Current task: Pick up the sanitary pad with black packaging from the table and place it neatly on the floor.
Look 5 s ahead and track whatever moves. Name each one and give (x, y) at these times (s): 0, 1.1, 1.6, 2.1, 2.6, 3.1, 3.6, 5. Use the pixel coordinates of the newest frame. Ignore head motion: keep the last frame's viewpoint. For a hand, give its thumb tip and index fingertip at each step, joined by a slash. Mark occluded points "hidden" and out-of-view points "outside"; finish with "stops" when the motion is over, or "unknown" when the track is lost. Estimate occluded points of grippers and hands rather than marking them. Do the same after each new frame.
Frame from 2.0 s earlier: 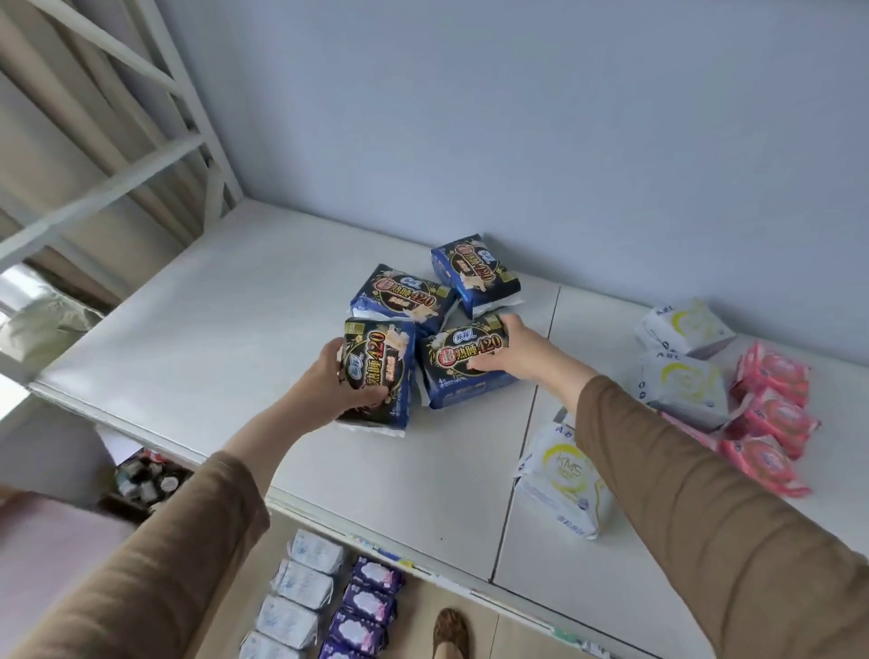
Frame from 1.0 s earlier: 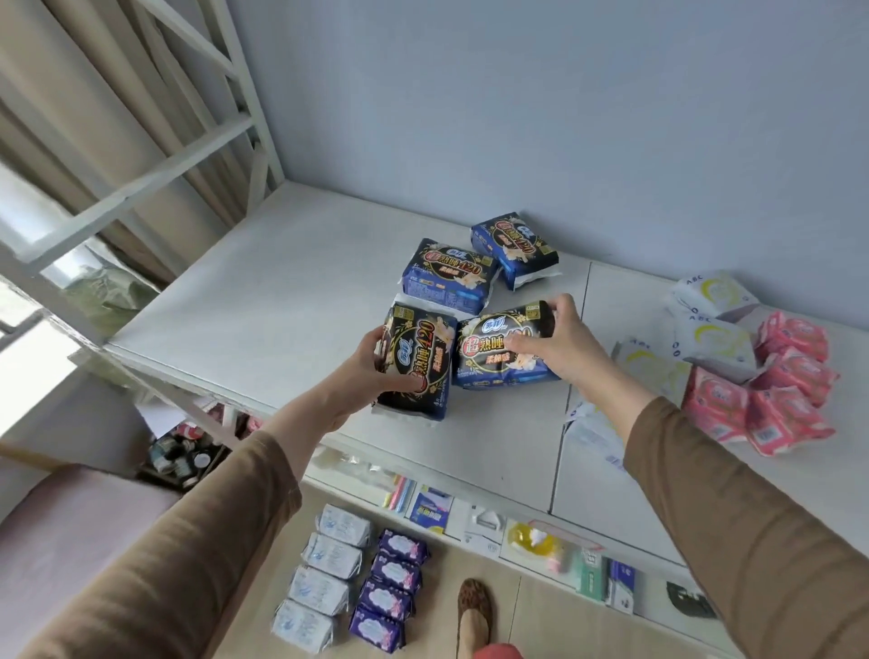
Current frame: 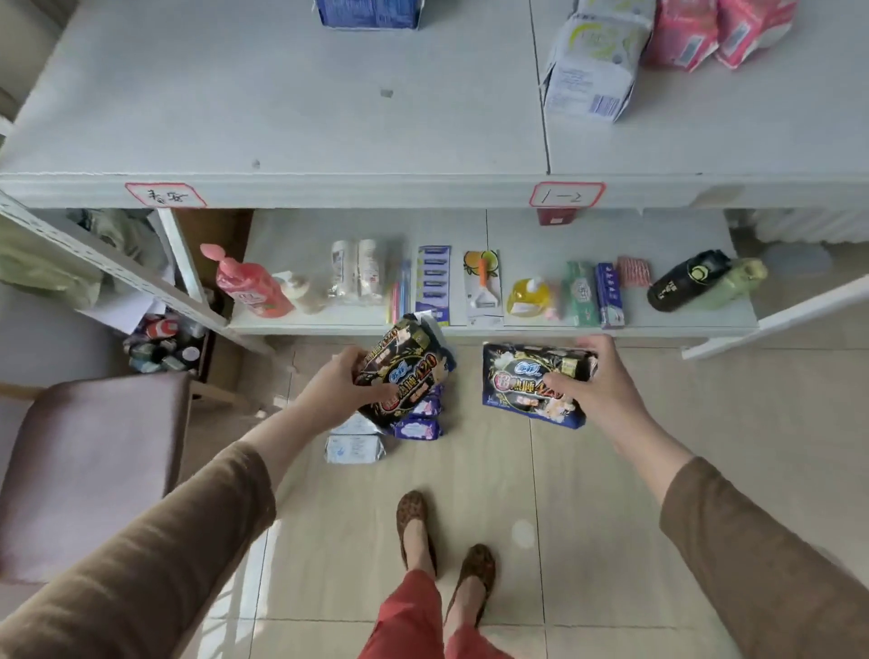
black sanitary pad pack: (403, 368) (473, 365) (470, 362) stops
black sanitary pad pack: (536, 383) (480, 400) (468, 384) stops
left hand: (397, 392)/(376, 369) (455, 369)/(459, 354) (447, 371)/(456, 349) (435, 388)/(450, 364) (465, 413)/(476, 381) (516, 284)/(526, 229) (457, 106)/(459, 51) (375, 21)/outside
right hand: (541, 377)/(570, 347) (499, 408)/(494, 393) (490, 393)/(482, 377) (497, 409)/(494, 390) (543, 418)/(540, 396) (616, 276)/(605, 250) (557, 50)/(549, 15) outside

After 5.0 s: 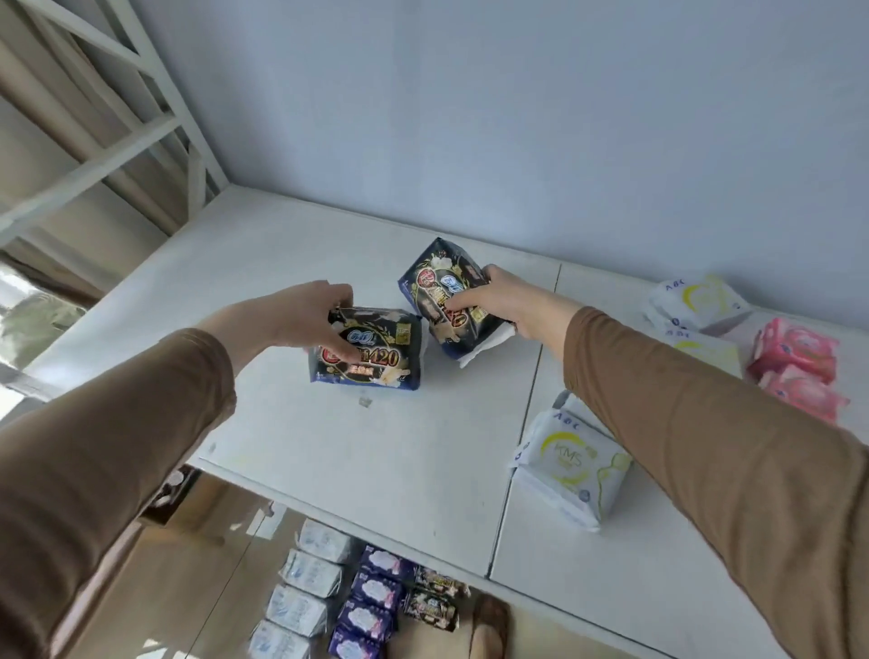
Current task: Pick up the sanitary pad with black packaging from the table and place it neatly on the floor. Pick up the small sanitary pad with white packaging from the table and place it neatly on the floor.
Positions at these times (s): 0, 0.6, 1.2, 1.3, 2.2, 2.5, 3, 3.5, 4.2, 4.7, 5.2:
black sanitary pad pack: (368, 348) (273, 657) outside outside (430, 630) stops
black sanitary pad pack: (454, 299) outside outside outside outside outside stops
small white ABC pad pack: (572, 466) (572, 466) (572, 466) (572, 466) (572, 466) (572, 466) (572, 466) (572, 466) (572, 466) (559, 475) (616, 543)
small white ABC pad pack: (581, 408) (581, 408) (581, 408) (581, 408) (581, 408) (581, 408) (581, 408) (581, 408) (581, 408) (581, 408) (608, 420)
left hand: (360, 360)/(344, 324) outside/(263, 627) outside outside (402, 646)/(414, 618) (393, 643)/(405, 619) outside outside (531, 649)/(534, 577) (573, 413)/(558, 369) (613, 447)/(593, 382)
right hand: (442, 305)/(462, 287) outside/(457, 658) outside outside outside outside outside outside (625, 626)/(656, 579) (564, 517)/(607, 472) (639, 607)/(646, 542)

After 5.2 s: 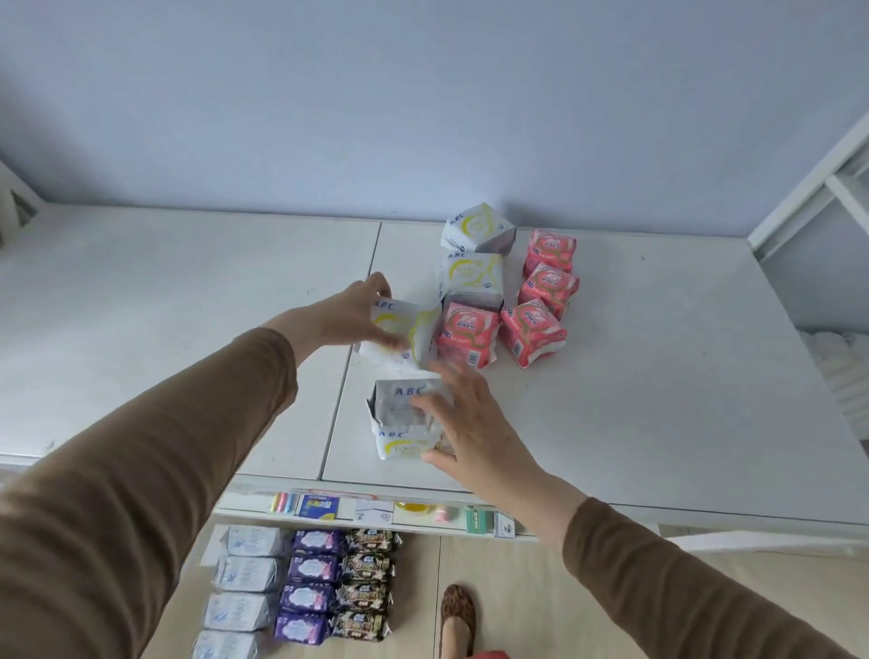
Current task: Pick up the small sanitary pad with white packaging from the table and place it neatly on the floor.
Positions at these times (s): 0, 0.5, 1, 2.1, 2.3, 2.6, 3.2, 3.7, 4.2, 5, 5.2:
small white ABC pad pack: (409, 417) (400, 439) outside (433, 627) (429, 610) (422, 588) (422, 572) stops
small white ABC pad pack: (402, 330) (402, 353) (316, 571) (429, 554) (428, 547) stops
left hand: (404, 349)/(388, 305) (381, 385)/(369, 338) (296, 616)/(301, 536) (415, 564)/(422, 537) (415, 552)/(421, 530) (404, 554)/(416, 526) (388, 598)/(398, 568) outside/(418, 611) (417, 541)/(417, 481) (459, 240)/(433, 226) (484, 224)/(441, 212)
right hand: (427, 456)/(422, 406) (417, 472)/(409, 426) outside (444, 647)/(446, 615) (442, 627)/(440, 596) (438, 604)/(432, 576) (439, 624)/(439, 591) outside/(459, 649) (473, 534)/(477, 493) (471, 278)/(501, 252) (463, 296)/(489, 261)

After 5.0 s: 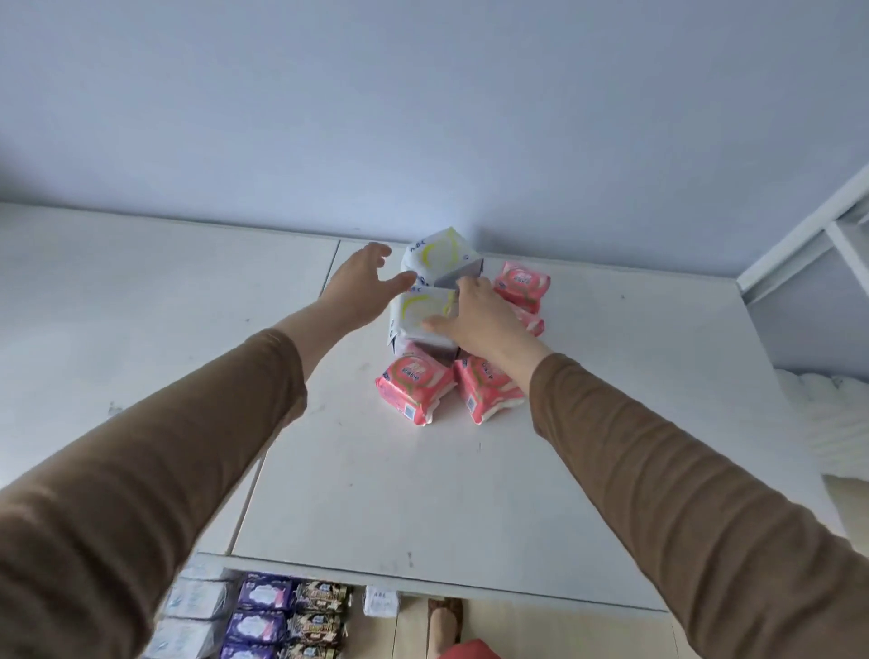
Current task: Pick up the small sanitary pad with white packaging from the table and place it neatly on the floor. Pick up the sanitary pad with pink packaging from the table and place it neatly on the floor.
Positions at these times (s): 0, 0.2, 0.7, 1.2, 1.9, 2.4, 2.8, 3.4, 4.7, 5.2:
small white ABC pad pack: (422, 318) (421, 322) (426, 314) (391, 453) outside outside outside outside stops
small white ABC pad pack: (443, 257) (446, 258) (443, 247) (301, 356) outside (375, 657) (381, 634) stops
left hand: (412, 275)/(387, 255) (446, 255)/(402, 235) (449, 268)/(419, 248) (301, 383)/(270, 334) outside outside/(368, 639) (368, 652)/(376, 617) outside/(354, 643) outside/(435, 624) (408, 411)/(381, 373)
right hand: (424, 319)/(463, 287) (415, 337)/(451, 295) (425, 332)/(436, 281) (378, 481)/(436, 407) outside outside outside outside outside/(510, 649) (516, 391)/(538, 383)

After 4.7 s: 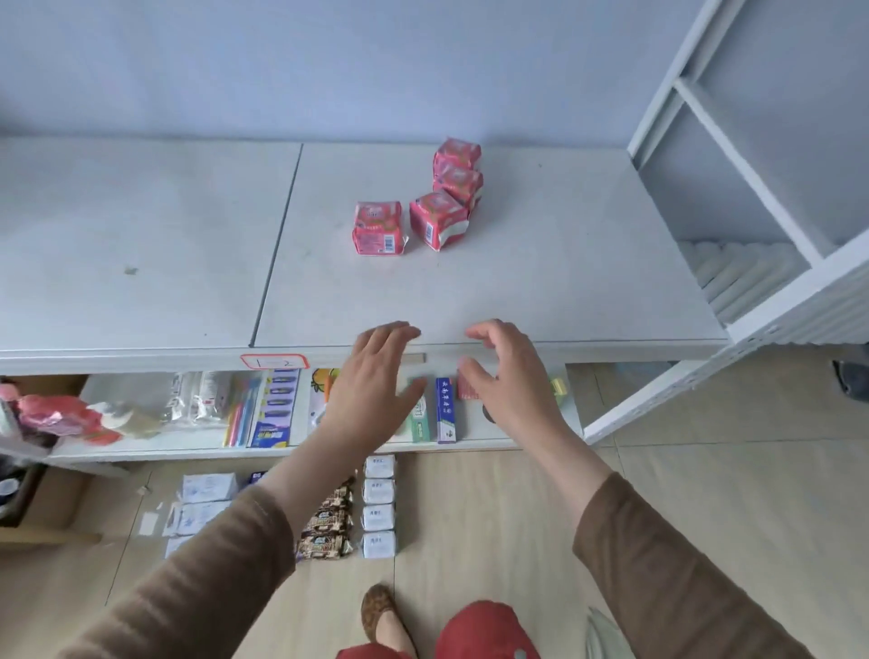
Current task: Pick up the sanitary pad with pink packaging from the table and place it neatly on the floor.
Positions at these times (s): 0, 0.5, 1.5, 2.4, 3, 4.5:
pink sanitary pad pack: (379, 228) (377, 230) (364, 342) (405, 519) (417, 466) (413, 464)
pink sanitary pad pack: (439, 219) (437, 217) (458, 312) (444, 545) (420, 495) hidden
left hand: (422, 377)/(415, 335) (378, 225)/(353, 205) (374, 354)/(362, 333) (407, 530)/(402, 511) (415, 474)/(412, 457) (452, 485)/(445, 443)
right hand: (465, 359)/(467, 338) (456, 199)/(474, 204) (455, 310)/(471, 295) (439, 560)/(449, 537) (426, 506)/(428, 491) (473, 486)/(472, 462)

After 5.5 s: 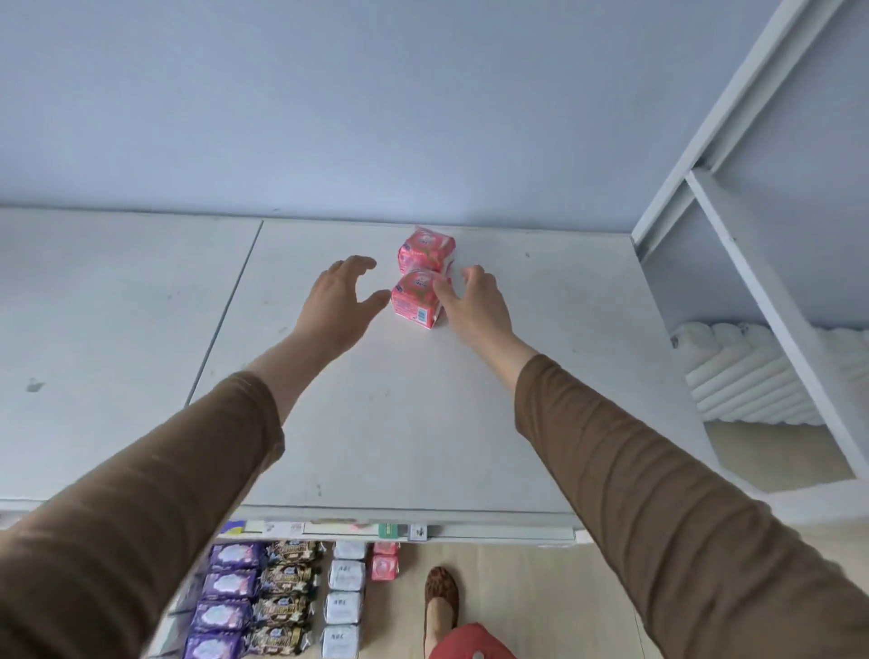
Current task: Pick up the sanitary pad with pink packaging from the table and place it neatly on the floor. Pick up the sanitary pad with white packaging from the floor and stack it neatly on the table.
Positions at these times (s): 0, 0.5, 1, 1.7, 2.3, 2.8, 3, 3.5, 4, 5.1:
pink sanitary pad pack: (420, 296) (409, 325) (409, 444) outside outside (389, 634) (386, 629) (386, 621) stops
pink sanitary pad pack: (426, 251) (431, 259) (371, 366) outside (376, 623) (388, 594) stops
left hand: (385, 292)/(373, 265) (436, 265)/(430, 232) (394, 392)/(373, 346) outside (377, 645)/(375, 610) (373, 601)/(384, 575) (375, 602)/(383, 572) (347, 641)/(353, 615) outside outside
right hand: (438, 278)/(461, 280) (411, 348)/(430, 317) (395, 470)/(424, 429) outside outside (396, 652)/(398, 629) (394, 646)/(392, 618) outside/(389, 636) outside outside

